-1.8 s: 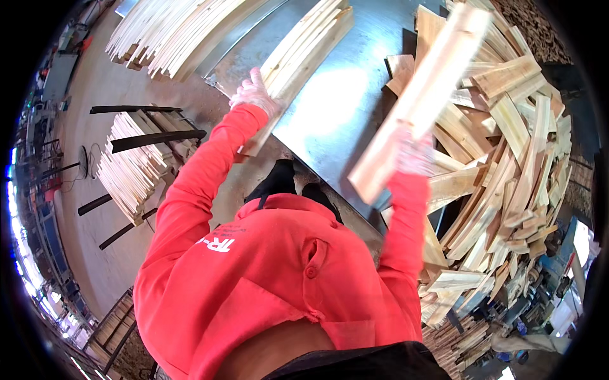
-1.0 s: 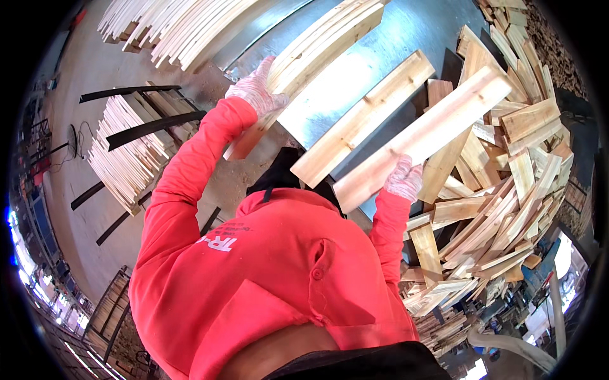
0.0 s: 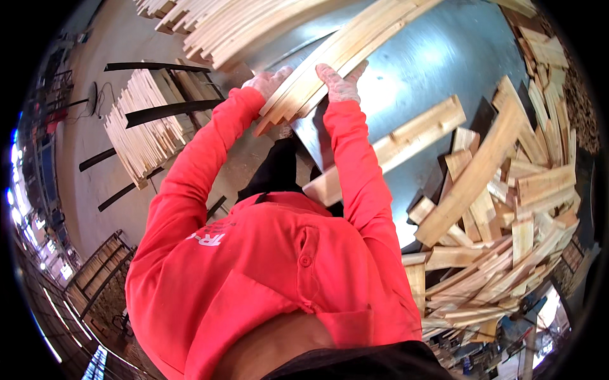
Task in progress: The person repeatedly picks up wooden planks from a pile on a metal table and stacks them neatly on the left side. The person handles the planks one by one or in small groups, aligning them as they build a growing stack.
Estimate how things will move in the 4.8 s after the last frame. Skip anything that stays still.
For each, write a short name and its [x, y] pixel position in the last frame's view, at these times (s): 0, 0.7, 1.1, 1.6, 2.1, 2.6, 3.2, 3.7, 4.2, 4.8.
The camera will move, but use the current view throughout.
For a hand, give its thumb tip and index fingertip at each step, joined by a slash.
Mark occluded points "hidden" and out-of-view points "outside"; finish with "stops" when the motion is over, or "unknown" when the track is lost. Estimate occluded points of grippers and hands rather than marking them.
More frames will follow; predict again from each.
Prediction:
bundle of pale planks: [338, 52] [357, 58] [304, 21] [304, 21] [304, 21] [304, 21] hidden hidden hidden hidden
knotty wooden plank: [395, 149] [395, 149] [395, 149] [395, 149] [389, 135] [358, 112] [334, 110] [146, 89] [125, 145] hidden
pale pinkish plank: [347, 59] [321, 8] outside outside outside outside hidden hidden hidden hidden
long pale plank: hidden hidden outside [273, 12] [185, 28] [322, 87] [329, 92] [162, 79] [122, 149] hidden
left hand: [292, 90]/[281, 85] [270, 58]/[289, 25] [205, 26]/[191, 2] [161, 49]/[192, 44] [177, 18]/[204, 3] [347, 88]/[348, 82] [344, 36]/[353, 28] [146, 146]/[126, 114] [125, 162]/[123, 161] [127, 167]/[125, 168]
right hand: [318, 69]/[363, 65] [313, 10]/[333, 26] outside outside [332, 94]/[386, 111] [358, 114]/[380, 110] [322, 79]/[342, 49] [124, 131]/[133, 87] [135, 162]/[133, 141] [185, 168]/[190, 156]

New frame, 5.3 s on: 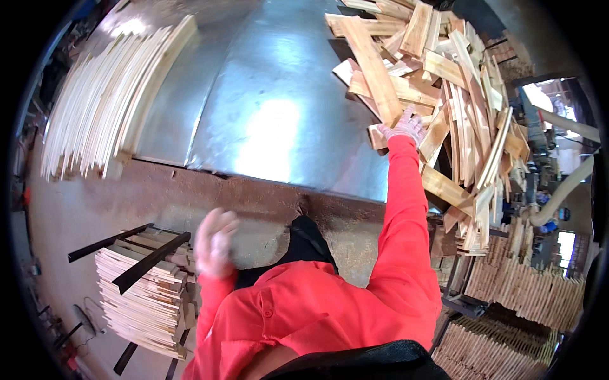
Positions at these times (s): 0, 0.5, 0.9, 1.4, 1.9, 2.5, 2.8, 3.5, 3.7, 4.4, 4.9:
long golden plank: [373, 71] [326, 77] outside outside outside hidden hidden hidden hidden hidden hidden
orange-tinted plank: [417, 30] [417, 30] [417, 30] [412, 24] [326, 43] [290, 68] [292, 67] [290, 90] [284, 92] [282, 100] [270, 97]
pale streaked plank: hidden [429, 30] [429, 30] [429, 30] [403, 22] [312, 66] [313, 77] [294, 87] [288, 90] [288, 92] [273, 91]
wide yellowish plank: hidden [411, 83] [411, 83] [411, 83] [411, 83] [411, 83] [411, 83] [411, 85] [370, 60] [296, 106] [283, 108]
tan wooden plank: hidden hidden hidden hidden hidden hidden hidden hidden hidden [406, 115] [319, 95]
left hand: [218, 236]/[213, 214] [311, 140]/[299, 133] [248, 6]/[243, 4] [291, 29]/[287, 22] [331, 46]/[335, 58] [306, 77]/[306, 78] [310, 92]/[310, 94] [291, 101]/[286, 102] [281, 102]/[282, 102] [286, 105]/[280, 101] [270, 108]/[265, 108]
right hand: [381, 126]/[409, 106] [348, 135]/[344, 128] [353, 127]/[354, 119] [398, 30]/[423, 28] [375, 26]/[397, 27] [326, 72]/[354, 61] [377, 39]/[401, 40] [395, 96]/[389, 66] [339, 74]/[335, 48] [393, 107]/[416, 124] [320, 167]/[343, 139]

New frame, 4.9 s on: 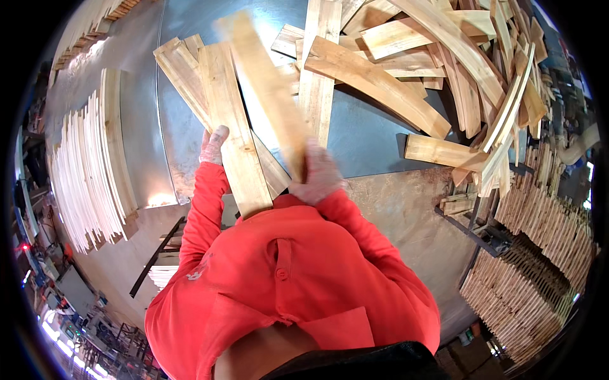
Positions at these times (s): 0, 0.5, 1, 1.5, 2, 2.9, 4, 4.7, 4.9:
orange-tinted plank: [219, 114] [214, 123] [190, 114] [194, 131] [192, 137] hidden hidden hidden hidden
pale streaked plank: [214, 119] [214, 124] [191, 112] [195, 131] [191, 137] hidden hidden hidden hidden
wide yellowish plank: [233, 128] [211, 127] [186, 115] [187, 134] [183, 142] hidden hidden hidden hidden
tan wooden plank: [266, 95] [230, 119] [211, 110] [213, 124] [209, 129] hidden hidden hidden hidden
light brown plank: [381, 84] [342, 49] [208, 109] [205, 127] [201, 133] hidden hidden hidden hidden
long cream plank: [318, 71] [318, 71] [318, 71] [220, 120] [213, 127] hidden hidden hidden hidden
small bunch of reddish planks: hidden hidden hidden hidden hidden hidden [127, 160] [126, 170] [122, 174]
left hand: [222, 129]/[223, 120] [217, 114]/[202, 114] [214, 132]/[174, 123] [220, 148]/[180, 129] [178, 155]/[189, 126] [146, 246]/[151, 236] [151, 220]/[153, 212] [139, 236]/[140, 230] [125, 245]/[130, 237]
right hand: [290, 178]/[308, 136] [373, 92]/[384, 52] [226, 99]/[251, 74] [222, 93]/[241, 81] [232, 109]/[226, 113] [136, 190]/[150, 159] [108, 79]/[118, 62] [103, 73]/[120, 62] [100, 68]/[118, 65]

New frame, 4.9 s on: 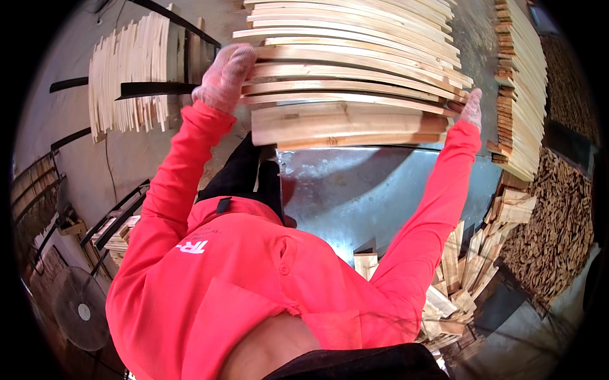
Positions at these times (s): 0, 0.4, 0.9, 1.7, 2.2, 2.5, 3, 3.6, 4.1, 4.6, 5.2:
small bunch of reddish planks: [357, 90] [395, 101] [391, 174] [375, 127] [399, 191] [407, 222] [407, 222] [407, 222] [407, 222] [410, 223] [401, 223]
wide peach plank: hidden hidden [348, 84] [358, 65] [367, 5] [386, 191] [380, 183] [410, 233] [412, 230] [381, 178] [421, 120]
left hand: [242, 53]/[247, 48] [251, 80]/[262, 68] [240, 52]/[231, 52] [241, 73]/[245, 55] [199, 61]/[217, 24] [304, 203]/[311, 178] [309, 65]/[338, 42] [327, 118]/[343, 83] [309, 80]/[330, 53] [353, 192]/[354, 183] [395, 182]/[400, 166]
right hand: [478, 91]/[460, 91] [421, 128]/[414, 101] [362, 186]/[357, 164] [338, 124]/[340, 119] [365, 199]/[381, 192] [360, 194]/[380, 196] [364, 214]/[377, 206] [392, 256]/[406, 253] [392, 256]/[406, 248] [374, 213]/[404, 232] [374, 226]/[392, 227]

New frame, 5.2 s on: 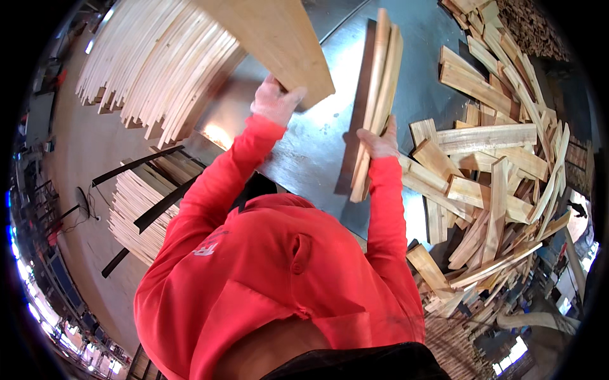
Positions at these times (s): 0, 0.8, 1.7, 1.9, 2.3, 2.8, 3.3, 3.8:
small bunch of reddish planks: [378, 104] [338, 134] [336, 132] [335, 130] [316, 124] [148, 176] [132, 273] hidden
wide peach plank: [266, 38] [350, 112] [310, 110] [309, 119] [302, 112] [147, 170] [134, 267] [145, 181]
left hand: [305, 87]/[300, 74] [362, 81]/[336, 85] [328, 92]/[310, 92] [326, 111]/[302, 103] [323, 112]/[305, 100] [153, 185]/[148, 162] [132, 269]/[128, 274] [157, 182]/[152, 188]
right hand: [365, 131]/[387, 115] [326, 158]/[342, 140] [331, 141]/[332, 135] [333, 146]/[334, 137] [308, 146]/[327, 125] [309, 145]/[310, 133] [191, 217]/[192, 209] [227, 247]/[229, 238]

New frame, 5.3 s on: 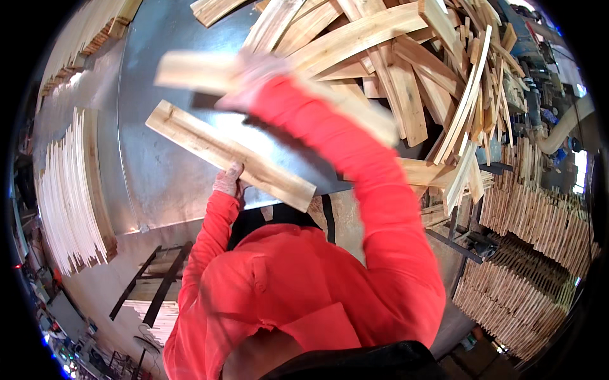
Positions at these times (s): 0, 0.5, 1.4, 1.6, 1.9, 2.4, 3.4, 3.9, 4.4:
plank with dark streak: [230, 155] [228, 147] [208, 160] [208, 160] [208, 160] [208, 160] [208, 160] [209, 176] [228, 206]
cream plank with small knots: [281, 90] [195, 130] [197, 119] [186, 99] hidden hidden hidden hidden hidden
broad cream plank: [357, 38] [357, 38] [337, 49] [324, 90] [310, 85] [235, 125] [176, 351] [155, 281] hidden
yellow-brown plank: [414, 173] [414, 173] [414, 173] [414, 173] [414, 173] [399, 174] [280, 68] [258, 132] [238, 167]
left hand: [235, 164]/[237, 157] [216, 147]/[212, 146] [213, 156]/[210, 150] [199, 141]/[200, 132] [134, 19]/[124, 2] [240, 130]/[241, 121] [182, 342]/[184, 345] [168, 289]/[174, 287] [237, 235]/[238, 220]
right hand: [223, 102]/[249, 68] [258, 174]/[253, 141] [339, 44]/[354, 45] [299, 127]/[324, 110] [296, 120]/[310, 97] [375, 190]/[377, 146] [291, 118]/[314, 92] [244, 182]/[267, 145] [264, 197]/[243, 196]

